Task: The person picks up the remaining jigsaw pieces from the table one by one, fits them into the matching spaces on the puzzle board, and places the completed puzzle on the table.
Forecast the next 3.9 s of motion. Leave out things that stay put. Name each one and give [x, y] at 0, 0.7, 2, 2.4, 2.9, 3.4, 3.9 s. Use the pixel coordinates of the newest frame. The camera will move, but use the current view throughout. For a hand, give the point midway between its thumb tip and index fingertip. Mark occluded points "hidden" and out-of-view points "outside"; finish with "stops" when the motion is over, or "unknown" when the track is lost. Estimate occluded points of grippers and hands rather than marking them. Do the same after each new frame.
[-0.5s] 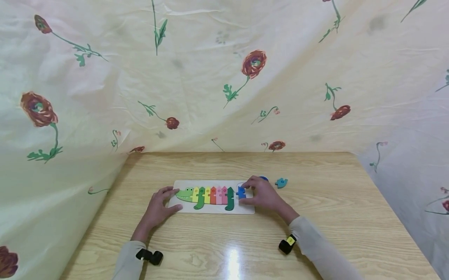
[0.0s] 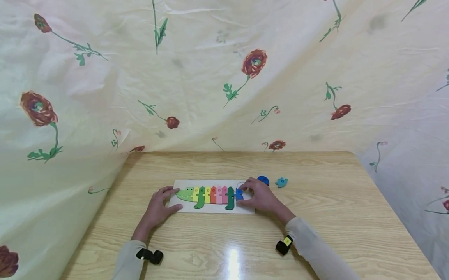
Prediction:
right hand: [244, 197] [243, 198] [243, 199] [248, 192] [266, 181] [282, 176] [288, 178]

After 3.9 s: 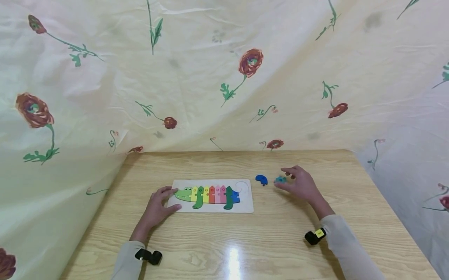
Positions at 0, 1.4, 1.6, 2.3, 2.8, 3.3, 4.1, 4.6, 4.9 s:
teal puzzle piece: [281, 180] [281, 181] [280, 182] [281, 181] [279, 180] [271, 181] [259, 185] [252, 188] [248, 190]
right hand: [286, 177] [285, 182] [286, 183] [287, 183] [285, 182] [277, 183] [264, 188] [256, 190] [254, 193]

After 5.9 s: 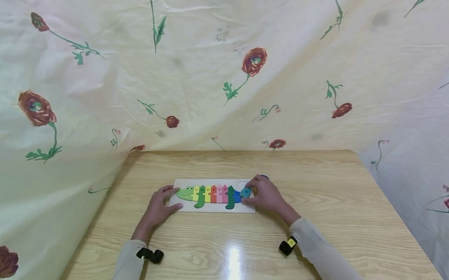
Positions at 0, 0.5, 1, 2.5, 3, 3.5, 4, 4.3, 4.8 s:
right hand: [251, 196] [250, 196] [250, 197] [271, 179] stops

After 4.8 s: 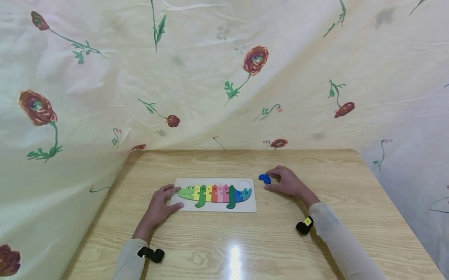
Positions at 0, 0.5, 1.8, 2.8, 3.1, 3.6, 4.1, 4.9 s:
dark blue curved tail puzzle piece: [265, 179] [265, 178] [262, 172] [252, 177] [249, 179] [246, 180] [245, 182] hidden
right hand: [272, 181] [272, 181] [269, 176] [259, 180] [257, 181] [254, 183] [253, 185] unknown

